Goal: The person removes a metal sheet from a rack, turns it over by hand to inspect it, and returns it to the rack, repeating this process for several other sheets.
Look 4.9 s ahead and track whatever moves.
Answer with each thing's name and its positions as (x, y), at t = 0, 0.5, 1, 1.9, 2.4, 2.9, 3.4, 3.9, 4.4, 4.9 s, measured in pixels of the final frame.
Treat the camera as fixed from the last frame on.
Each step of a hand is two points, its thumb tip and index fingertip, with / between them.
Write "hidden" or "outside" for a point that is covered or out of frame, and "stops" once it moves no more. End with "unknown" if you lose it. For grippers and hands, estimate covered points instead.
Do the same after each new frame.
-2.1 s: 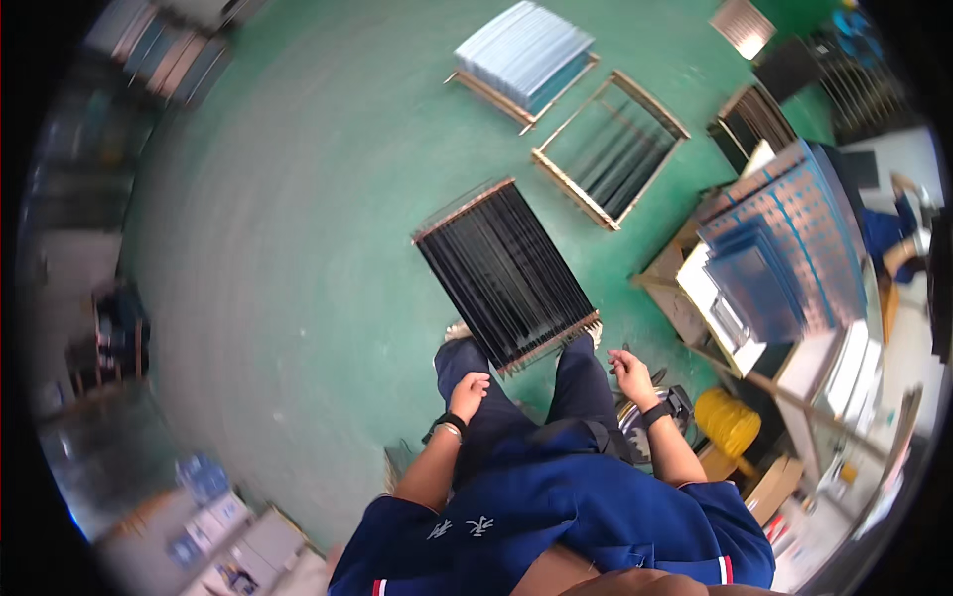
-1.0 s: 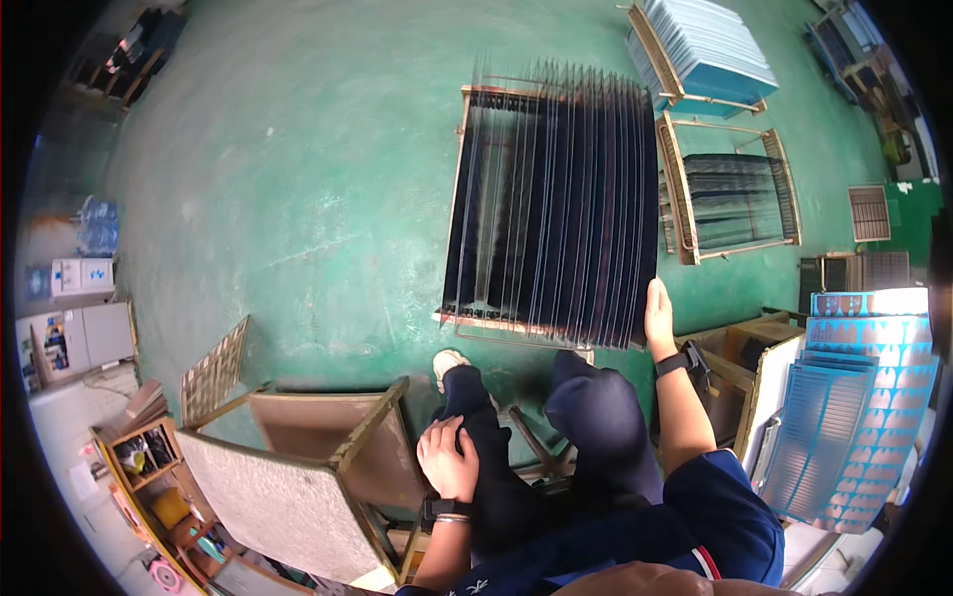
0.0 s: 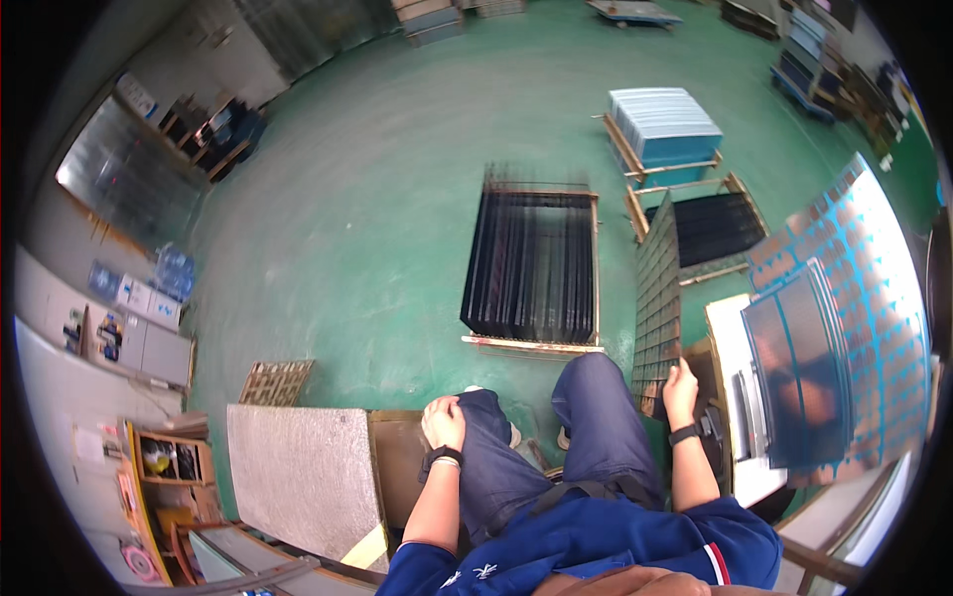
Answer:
blue patterned metal sheet: (657, 305) (661, 344) (658, 310) (658, 310) hidden hidden hidden hidden hidden hidden
blue patterned metal sheet: hidden hidden (590, 256) (654, 221) (566, 291) (542, 315) (510, 280) (545, 337) stops
left hand: (454, 405)/(456, 401) (453, 406)/(455, 402) (451, 410)/(453, 408) (456, 396)/(457, 393) (446, 399)/(451, 371) (422, 425)/(422, 395) (430, 438)/(432, 395) (406, 411)/(408, 393) stops
right hand: (675, 367)/(679, 356) (681, 393)/(694, 378) (597, 288)/(603, 282) (747, 279)/(738, 267) (728, 351)/(716, 342) (710, 358)/(694, 351) (659, 327)/(649, 296) (752, 304)/(737, 282) (747, 307)/(731, 286) (743, 305)/(726, 285)

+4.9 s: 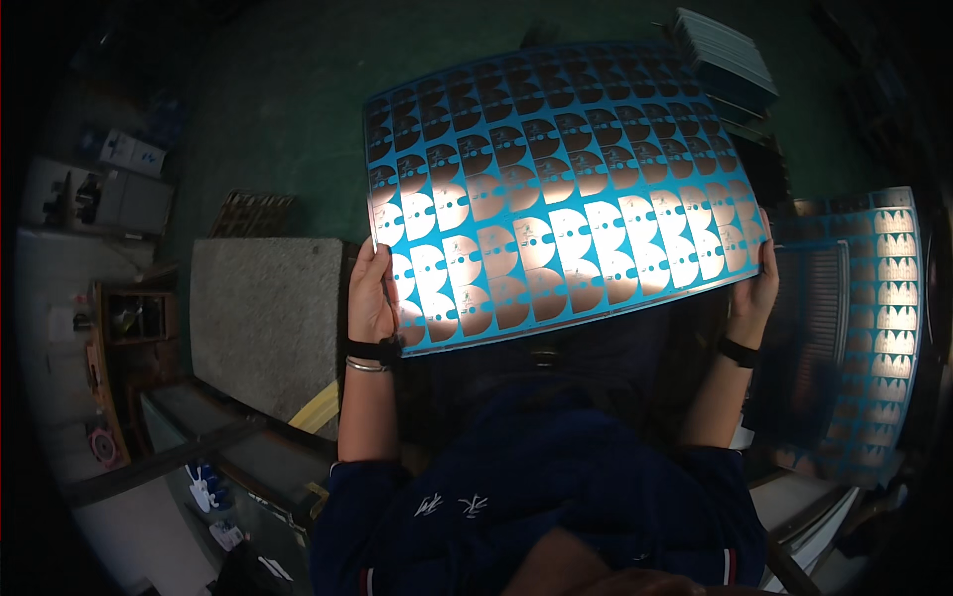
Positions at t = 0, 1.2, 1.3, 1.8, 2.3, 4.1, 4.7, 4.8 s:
blue patterned metal sheet: (569, 194) (551, 198) (553, 194) (582, 213) (584, 235) (559, 198) (565, 191) (567, 194)
left hand: (383, 246)/(391, 229) (344, 256)/(351, 245) (344, 254)/(350, 243) (391, 237)/(374, 202) (387, 252)/(399, 225) (384, 260)/(383, 231) (397, 263)/(398, 231) (397, 265)/(399, 232)
right hand: (772, 239)/(758, 213) (762, 208)/(754, 193) (765, 208)/(759, 192) (792, 226)/(784, 205) (776, 238)/(767, 216) (755, 273)/(746, 264) (754, 274)/(748, 276) (757, 275)/(750, 277)

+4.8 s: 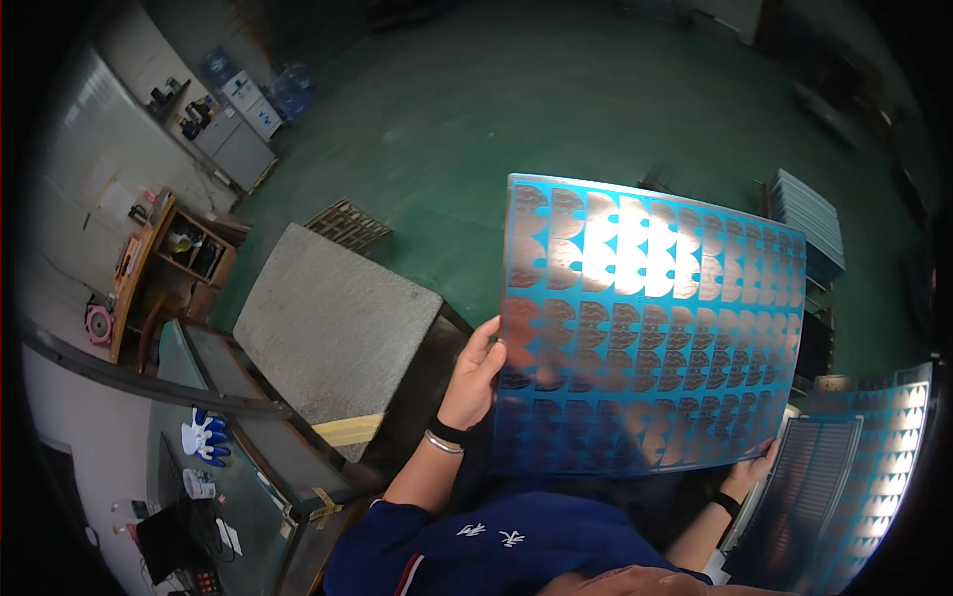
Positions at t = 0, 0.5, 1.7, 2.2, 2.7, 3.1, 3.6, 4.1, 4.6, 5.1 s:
blue patterned metal sheet: (652, 331) (659, 321) (784, 338) (731, 316) (729, 312) (730, 297) (723, 290) (704, 304) hidden hidden
left hand: (505, 344)/(513, 316) (483, 335)/(486, 310) (655, 557)/(683, 590) (701, 475)/(748, 467) (556, 377)/(570, 371) (532, 375)/(548, 373) (532, 375)/(547, 374) (533, 384)/(548, 381) (538, 376)/(550, 373) (551, 375)/(561, 371)
right hand: (780, 435)/(774, 436) (789, 442)/(793, 417) (817, 386)/(829, 382) (754, 321)/(762, 317) (752, 315)/(757, 307) (746, 299)/(759, 287) (738, 284)/(748, 271) (705, 314)/(714, 303) (681, 316)/(693, 309) (813, 302)/(808, 321)

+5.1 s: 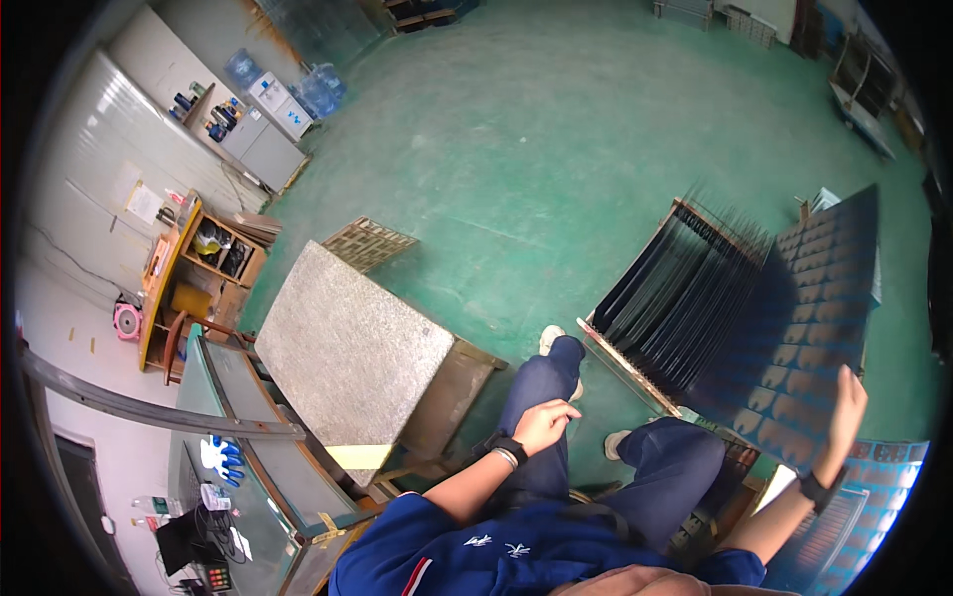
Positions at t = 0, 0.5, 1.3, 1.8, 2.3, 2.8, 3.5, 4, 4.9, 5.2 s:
blue patterned metal sheet: (797, 328) (678, 317) (634, 379) (622, 379) (630, 398) (634, 318) (642, 418) (640, 430) (662, 463) (689, 402)
left hand: (564, 417)/(575, 414) (600, 441)/(609, 397) (459, 393)/(470, 380) (439, 391)/(451, 376) (439, 406)/(468, 378) (519, 412)/(528, 375) (505, 365)/(522, 343) (500, 357)/(519, 336) (536, 360)/(534, 341) (522, 354)/(550, 325)
right hand: (845, 369)/(836, 388) (722, 457)/(727, 426) (814, 467)/(813, 441) (802, 463)/(785, 453) (790, 432)/(784, 435) (775, 453)/(768, 427) (777, 433)/(769, 408) (769, 427)/(758, 399) (855, 427)/(861, 406) (825, 429)/(826, 402)

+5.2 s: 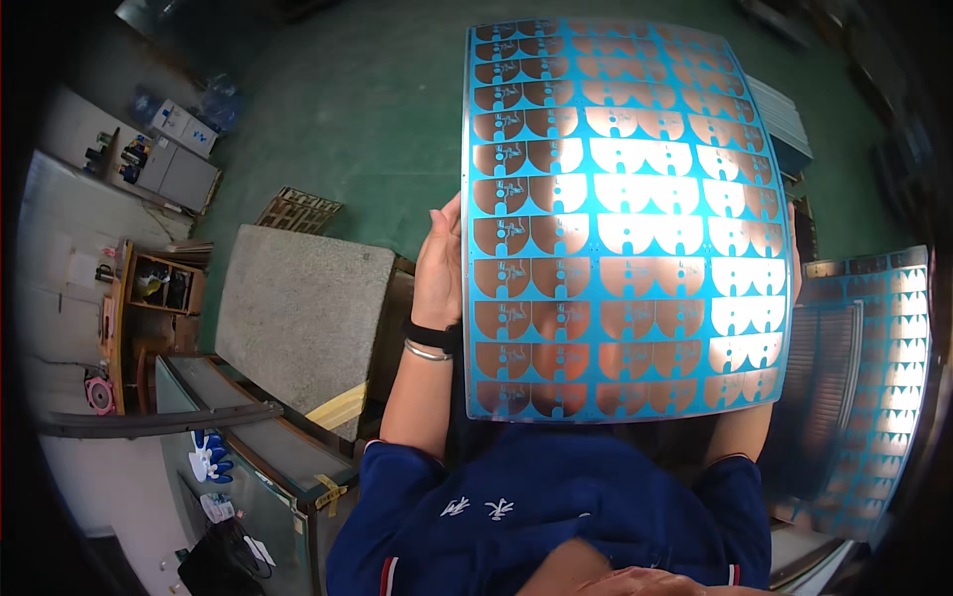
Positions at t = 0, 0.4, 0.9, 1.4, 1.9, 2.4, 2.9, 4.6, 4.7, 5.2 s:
blue patterned metal sheet: (628, 216) (624, 243) (624, 253) (605, 200) (625, 169) (643, 256) (628, 206) (719, 161) (712, 163) (692, 183)
left hand: (450, 209)/(472, 186) (460, 224)/(470, 202) (448, 231)/(461, 211) (453, 234)/(455, 202) (466, 220)/(469, 196) (477, 211)/(473, 190) (460, 227)/(472, 208) (511, 292)/(521, 284) stops
right hand: (783, 227)/(772, 203) (773, 238)/(757, 212) (767, 235)/(744, 210) (758, 230)/(745, 206) (779, 227)/(772, 215) (799, 231)/(791, 201) (785, 251)/(785, 218) (737, 232)/(743, 229) (725, 229)/(733, 225) (704, 216)/(711, 206)

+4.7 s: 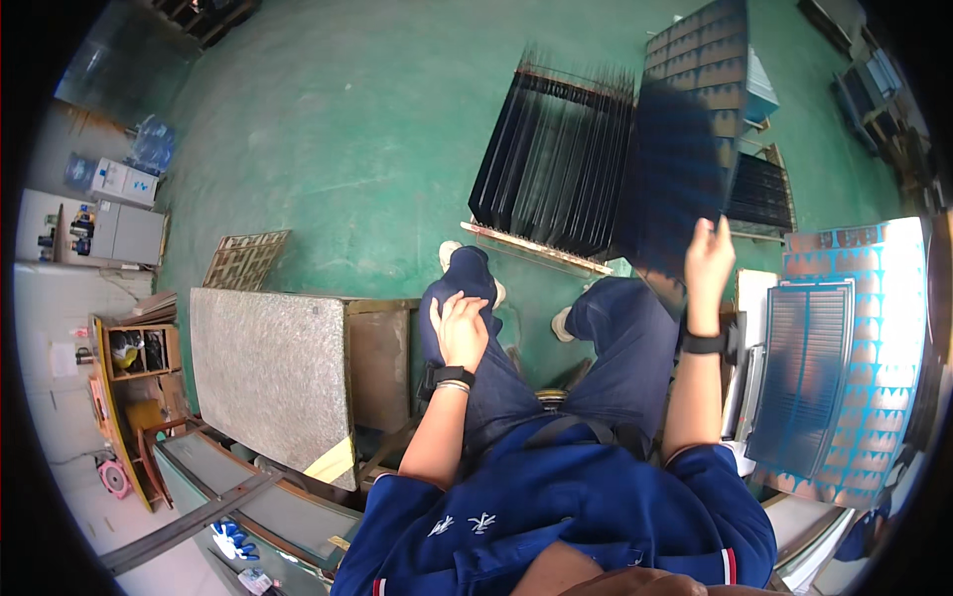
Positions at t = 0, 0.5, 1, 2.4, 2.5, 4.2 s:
blue patterned metal sheet: (685, 146) (661, 163) (659, 164) hidden hidden hidden
blue patterned metal sheet: hidden hidden hidden (661, 163) (615, 163) (536, 288)
left hand: (475, 314)/(485, 304) (469, 317)/(480, 310) (466, 317)/(477, 312) (550, 318)/(557, 285) (554, 324)/(555, 285) (341, 345)/(350, 337)
right hand: (706, 223)/(713, 215) (677, 200)/(684, 187) (669, 192)/(681, 173) (773, 291)/(760, 271) (727, 301)/(714, 281) (761, 255)/(752, 233)

